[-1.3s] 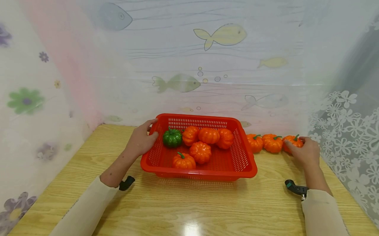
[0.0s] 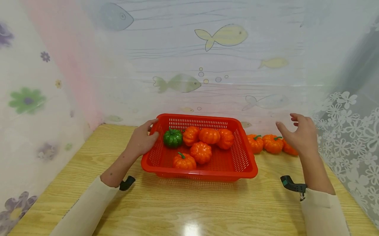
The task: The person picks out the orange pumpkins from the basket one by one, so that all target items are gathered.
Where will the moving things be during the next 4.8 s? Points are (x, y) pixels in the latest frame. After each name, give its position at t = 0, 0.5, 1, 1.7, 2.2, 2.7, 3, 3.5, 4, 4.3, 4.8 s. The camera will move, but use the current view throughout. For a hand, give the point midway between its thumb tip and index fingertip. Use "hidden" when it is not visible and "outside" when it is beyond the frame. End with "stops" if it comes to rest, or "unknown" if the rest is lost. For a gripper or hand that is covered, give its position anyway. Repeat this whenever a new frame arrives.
orange toy pumpkin: (185, 162) (185, 162) (185, 162) (185, 162) (185, 162) (181, 163) (181, 161) (181, 161) (180, 158) (187, 153) (201, 152)
right hand: (283, 119) (257, 117) (222, 131) (189, 156) (178, 162) (176, 164) (177, 163) (178, 162) (179, 159) (184, 153) (199, 151)

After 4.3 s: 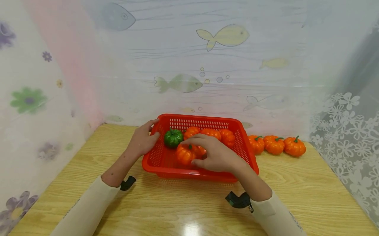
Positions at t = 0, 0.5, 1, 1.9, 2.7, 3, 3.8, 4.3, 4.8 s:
orange toy pumpkin: (187, 154) (202, 153) (220, 150) (248, 143) (268, 148) (269, 152) (266, 163) (265, 164) (269, 164)
right hand: (185, 154) (200, 152) (218, 150) (246, 145) (266, 149) (265, 152) (260, 163) (258, 163) (261, 155)

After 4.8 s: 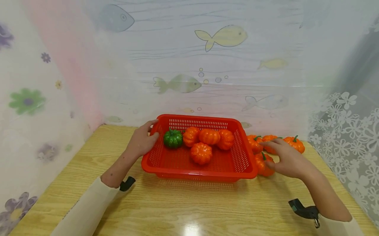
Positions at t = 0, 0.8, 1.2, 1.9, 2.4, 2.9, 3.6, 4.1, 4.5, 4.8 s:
orange toy pumpkin: (209, 136) (209, 136) (209, 136) (209, 136) (209, 136) (208, 137) (212, 146) (215, 149) stops
right hand: (259, 154) (237, 149) (226, 146) (214, 140) (207, 142) (207, 143) (209, 147) (211, 150) stops

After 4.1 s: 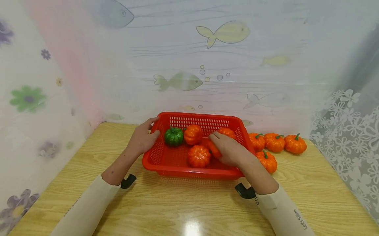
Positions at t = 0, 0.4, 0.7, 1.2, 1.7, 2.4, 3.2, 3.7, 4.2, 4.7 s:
orange toy pumpkin: (216, 147) (219, 148) (218, 148) (222, 149) (230, 148) (243, 147) (259, 145) (272, 144) (280, 147) (283, 151)
right hand: (212, 148) (213, 150) (214, 150) (215, 149) (225, 149) (240, 146) (254, 144) (268, 142) (275, 145) (278, 151)

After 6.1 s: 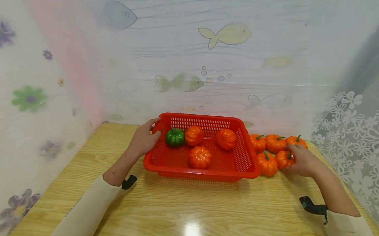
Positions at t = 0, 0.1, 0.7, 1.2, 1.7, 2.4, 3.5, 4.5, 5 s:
right hand: (284, 159) (283, 159) (285, 154) (276, 145) (263, 140) (249, 134) (227, 136) (224, 141) (223, 143)

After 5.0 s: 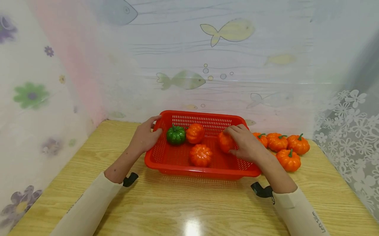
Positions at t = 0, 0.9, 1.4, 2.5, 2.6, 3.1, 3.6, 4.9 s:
orange toy pumpkin: (228, 141) (229, 142) (230, 141) (235, 135) (238, 136) (247, 138) (256, 143) (288, 143)
right hand: (225, 142) (224, 142) (226, 140) (229, 135) (231, 135) (242, 137) (249, 142) (281, 142)

